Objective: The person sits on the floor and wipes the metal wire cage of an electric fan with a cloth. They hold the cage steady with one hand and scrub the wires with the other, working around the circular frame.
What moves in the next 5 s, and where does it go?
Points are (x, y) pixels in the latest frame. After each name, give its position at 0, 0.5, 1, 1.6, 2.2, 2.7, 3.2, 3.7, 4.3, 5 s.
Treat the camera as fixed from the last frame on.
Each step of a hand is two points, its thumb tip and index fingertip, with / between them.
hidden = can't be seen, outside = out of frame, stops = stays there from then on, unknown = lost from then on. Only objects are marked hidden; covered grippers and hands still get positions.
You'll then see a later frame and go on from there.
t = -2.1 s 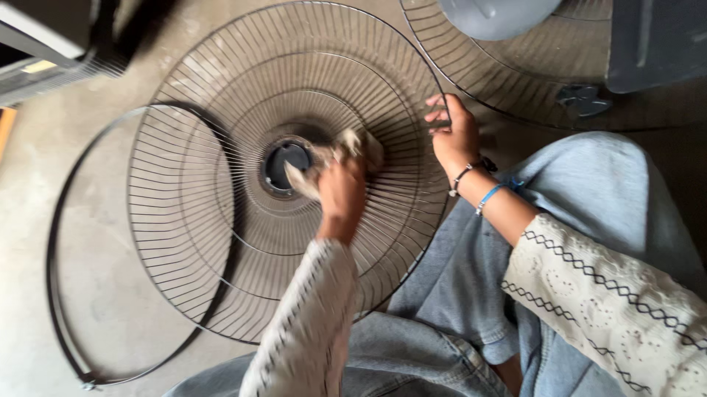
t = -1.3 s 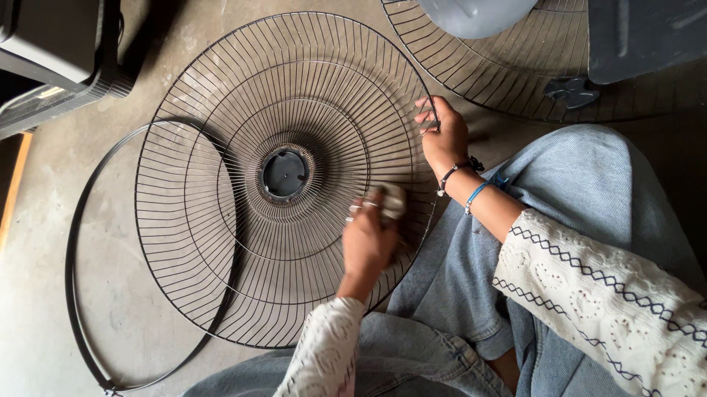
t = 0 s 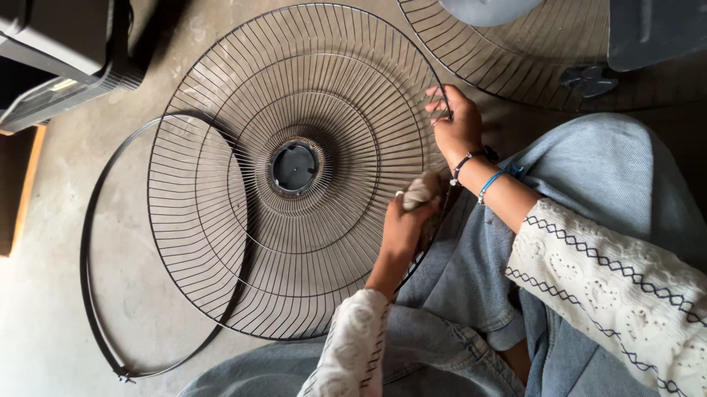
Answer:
round black wire fan cage: (296, 169) (291, 168) (296, 169) (292, 171) (295, 170) (294, 170) (288, 156) (293, 176) (289, 154) (297, 168)
crumpled beige cloth: (421, 196) (335, 194) (410, 211) (338, 177) (422, 199) (390, 210) (399, 194) (405, 251) (339, 191) (397, 233)
left hand: (434, 201)/(428, 189) (335, 185)/(320, 159) (416, 217)/(398, 193) (341, 178)/(319, 157) (428, 211)/(412, 186) (391, 190)/(376, 180) (392, 202)/(388, 176) (400, 260)/(401, 227) (334, 196)/(322, 167) (393, 239)/(394, 207)
right hand: (444, 119)/(426, 94) (440, 120)/(425, 96) (444, 121)/(427, 96) (445, 126)/(430, 98) (444, 123)/(429, 96) (447, 127)/(432, 100) (427, 127)/(448, 95) (431, 102)/(445, 71) (435, 115)/(440, 91) (446, 115)/(434, 91)

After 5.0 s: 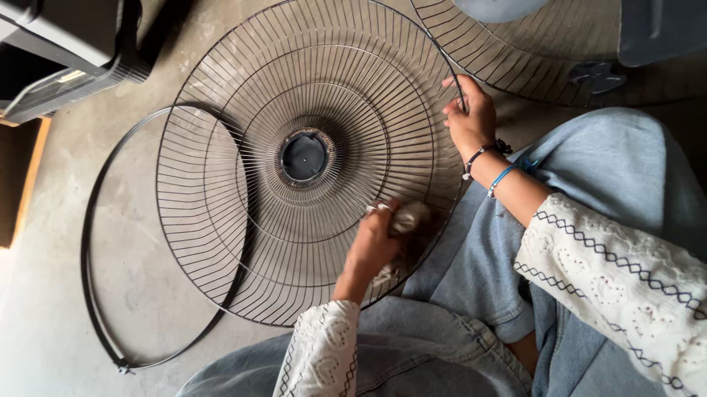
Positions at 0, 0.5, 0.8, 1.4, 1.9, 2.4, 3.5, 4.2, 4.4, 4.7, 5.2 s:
round black wire fan cage: (305, 158) (305, 151) (306, 152) (307, 151) (306, 150) (305, 150) (296, 151) (285, 158) (276, 158) (277, 162) (267, 195)
crumpled beige cloth: (405, 224) (359, 174) (412, 211) (363, 180) (401, 184) (373, 182) (354, 157) (402, 229) (388, 218) (315, 175) (329, 215)
left hand: (401, 230)/(403, 198) (341, 182)/(340, 151) (400, 233)/(404, 201) (348, 187)/(353, 164) (418, 196)/(393, 177) (359, 184)/(353, 155) (352, 162)/(344, 140) (391, 237)/(394, 218) (376, 226)/(382, 207) (325, 179)/(301, 153) (343, 261)/(290, 218)
right hand: (456, 106)/(445, 81) (455, 106)/(444, 84) (453, 103)/(443, 81) (459, 105)/(448, 82) (460, 100)/(446, 76) (459, 96)/(447, 76) (461, 105)/(447, 83) (450, 107)/(436, 78) (444, 106)/(431, 77) (445, 97)/(430, 65) (392, 189)/(330, 184)

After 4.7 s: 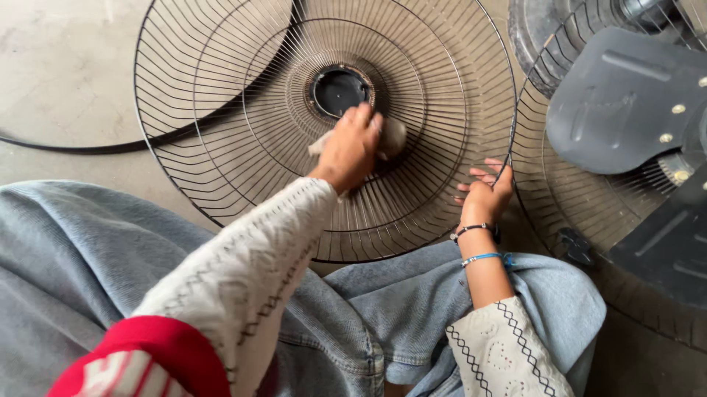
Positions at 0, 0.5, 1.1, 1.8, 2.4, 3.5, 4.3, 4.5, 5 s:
round black wire fan cage: (337, 94) (339, 111) (327, 121) (333, 110) (333, 111) (332, 116) (329, 119) (331, 122) (334, 116)
crumpled beige cloth: (376, 139) (366, 176) (335, 179) (287, 207) (323, 167) (277, 222) (296, 178) (270, 222) (334, 141)
left hand: (375, 149)/(380, 114) (337, 216)/(327, 144) (230, 104)/(166, 56) (198, 95)/(188, 69) (210, 132)/(176, 75) (202, 111)/(173, 68) (201, 106)/(167, 64) (199, 108)/(166, 63) (214, 106)/(167, 78)
right hand: (479, 187)/(493, 162) (421, 206)/(398, 159) (358, 198)/(318, 170) (314, 231)/(283, 208) (336, 165)/(322, 141) (293, 237)/(268, 216) (311, 194)/(291, 173) (282, 246)/(261, 224) (350, 158)/(334, 131)

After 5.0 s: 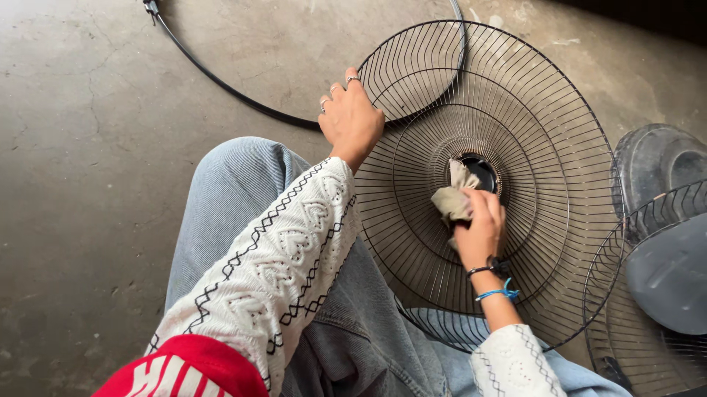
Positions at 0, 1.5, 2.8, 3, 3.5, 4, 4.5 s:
crumpled beige cloth: (456, 196) (382, 216) (409, 203) (404, 203) (393, 202) (391, 205) (407, 213)
right hand: (462, 218)/(464, 189) (394, 235)/(382, 206) (398, 236)/(382, 192) (401, 233)/(386, 196) (400, 217)/(394, 191) (391, 226)/(396, 199) (400, 222)/(407, 212)

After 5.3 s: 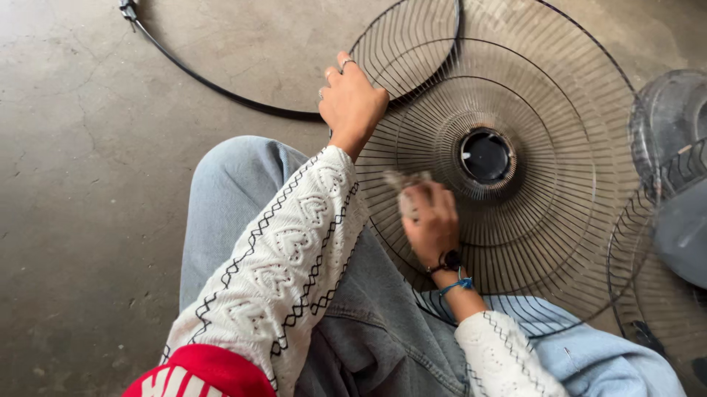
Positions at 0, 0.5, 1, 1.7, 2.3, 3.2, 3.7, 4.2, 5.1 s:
crumpled beige cloth: (411, 193) (422, 196) (397, 197) (438, 193) (437, 191) (430, 186) (411, 198) (403, 203) (382, 224)
right hand: (402, 210)/(408, 193) (414, 204)/(422, 189) (410, 218)/(406, 200) (418, 207)/(428, 188) (422, 211)/(421, 191) (427, 211)/(429, 186) (423, 216)/(416, 195) (422, 221)/(411, 200) (381, 241)/(376, 215)

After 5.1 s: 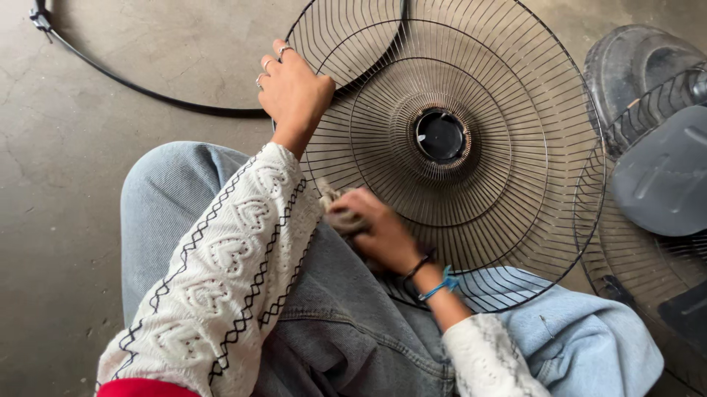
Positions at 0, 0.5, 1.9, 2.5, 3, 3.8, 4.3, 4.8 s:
crumpled beige cloth: (344, 212) (373, 153) (355, 156) (351, 192) (368, 146) (398, 156) (329, 159) (352, 232)
right hand: (345, 229)/(335, 203) (381, 171)/(374, 147) (369, 185)/(353, 150) (378, 206)/(355, 167) (375, 177)/(359, 145) (404, 159)/(402, 127) (313, 155)/(314, 130) (348, 262)/(335, 230)

